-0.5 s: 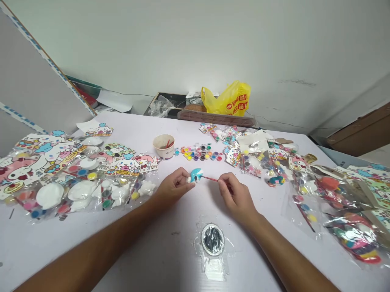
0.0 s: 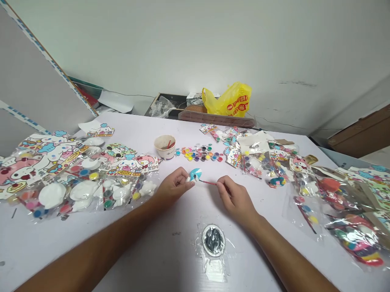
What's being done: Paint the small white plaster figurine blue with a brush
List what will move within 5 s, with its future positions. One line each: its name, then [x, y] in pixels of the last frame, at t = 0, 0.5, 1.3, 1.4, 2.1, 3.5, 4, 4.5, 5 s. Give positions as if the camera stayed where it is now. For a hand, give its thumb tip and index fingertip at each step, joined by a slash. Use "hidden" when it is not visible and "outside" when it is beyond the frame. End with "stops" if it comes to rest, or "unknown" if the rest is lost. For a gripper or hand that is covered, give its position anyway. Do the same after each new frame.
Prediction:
small blue and white plaster figurine: [195, 174] [196, 175] [195, 174] [195, 173] [194, 174] [195, 184] stops
thin red paintbrush: [210, 183] [208, 183] [208, 183] [209, 182] [209, 182] [190, 150] [184, 150] stops
left hand: [194, 182]/[186, 185] [195, 182]/[187, 185] [194, 181]/[186, 184] [194, 181]/[187, 184] [191, 183]/[185, 184] [192, 192]/[190, 189] stops
right hand: [217, 184]/[218, 191] [215, 185]/[216, 193] [212, 187]/[214, 191] [213, 187]/[215, 191] [215, 186]/[219, 192] [195, 149]/[197, 153] [185, 147]/[187, 151] [185, 149]/[188, 154] [183, 149]/[186, 155]

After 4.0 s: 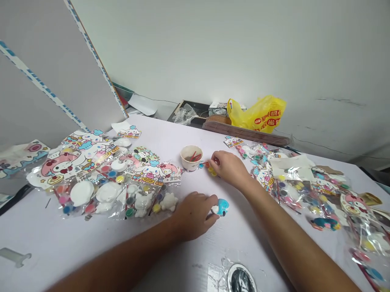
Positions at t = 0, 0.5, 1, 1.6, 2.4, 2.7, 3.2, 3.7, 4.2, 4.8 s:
thin red paintbrush: [209, 163] [208, 164] [207, 164] [208, 165] [208, 163] [208, 163] [208, 164] [208, 164] [210, 171] [207, 183]
strip of small paint pots: [208, 165] [208, 165] [208, 165] [208, 165] [208, 165] [208, 165] [208, 165] [208, 165] [204, 169] [202, 180]
left hand: [216, 216]/[214, 210] [217, 217]/[214, 210] [217, 217]/[213, 211] [216, 217]/[214, 209] [217, 217]/[213, 211] [217, 217]/[213, 210] [217, 217]/[213, 210] [216, 217]/[214, 210] [209, 206]/[210, 203] [200, 195]/[198, 190]
right hand: [211, 160]/[213, 165] [211, 162]/[213, 168] [208, 162]/[211, 169] [209, 162]/[212, 168] [210, 160]/[214, 168] [212, 160]/[215, 168] [207, 162]/[211, 166] [207, 162]/[211, 167] [213, 170]/[218, 175] [211, 181]/[213, 185]

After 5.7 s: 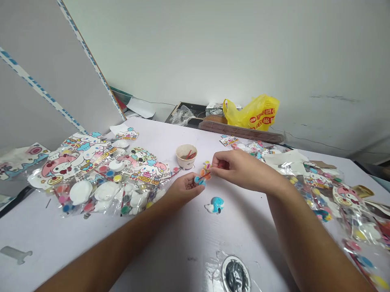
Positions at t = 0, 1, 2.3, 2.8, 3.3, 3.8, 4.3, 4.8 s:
thin red paintbrush: [207, 174] [208, 176] [207, 182] [207, 179] [209, 183] [225, 174] [249, 161] [286, 150]
strip of small paint pots: [204, 173] [204, 173] [203, 174] [203, 175] [204, 175] [206, 180] [206, 182] [219, 177]
left hand: [207, 186]/[207, 183] [201, 188]/[198, 184] [200, 189]/[196, 190] [201, 189]/[196, 189] [202, 190]/[197, 189] [203, 192]/[197, 193] [196, 191]/[196, 189] [204, 183]/[205, 183]
right hand: [214, 169]/[219, 176] [216, 170]/[226, 177] [214, 179]/[224, 184] [214, 175]/[221, 179] [212, 176]/[224, 181] [233, 167]/[247, 174] [252, 156]/[270, 165] [292, 144]/[309, 158]

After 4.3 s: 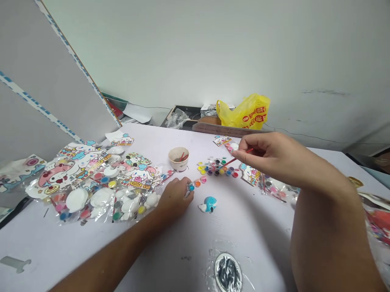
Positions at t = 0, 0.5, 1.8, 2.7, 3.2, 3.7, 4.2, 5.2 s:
small blue and white plaster figurine: [208, 204] [208, 204] [208, 204] [209, 204] [208, 196] [211, 199] stops
thin red paintbrush: [232, 161] [263, 149] [247, 189] [231, 205] [230, 205] [228, 209] stops
strip of small paint pots: [199, 182] [211, 177] [216, 172] stops
left hand: [190, 192]/[190, 191] [198, 184]/[198, 184] [193, 214]/[200, 203] [203, 212]/[203, 208] [205, 203]/[199, 203] [209, 209]/[197, 210] stops
right hand: [234, 156]/[251, 163] [267, 143]/[284, 155] [256, 186]/[258, 200] [240, 202]/[245, 222] [241, 206]/[241, 219] [236, 210]/[236, 219] [236, 211]/[237, 221] [236, 213]/[240, 225]

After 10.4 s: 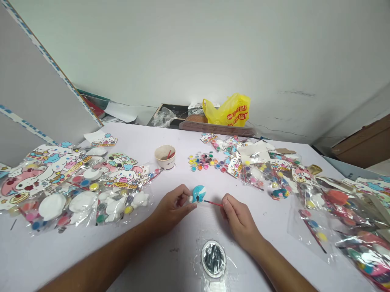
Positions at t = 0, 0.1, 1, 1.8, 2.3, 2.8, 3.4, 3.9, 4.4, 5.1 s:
small blue and white plaster figurine: [198, 194] [199, 195] [197, 195] [197, 195] [196, 198] [195, 199] stops
left hand: [195, 204]/[187, 203] [196, 205]/[186, 205] [197, 202]/[185, 205] [196, 203]/[184, 206] [196, 207]/[185, 207] [195, 208]/[185, 208] [197, 208]/[185, 208] [197, 207]/[184, 208] [196, 209]/[185, 209] [196, 211]/[185, 211]

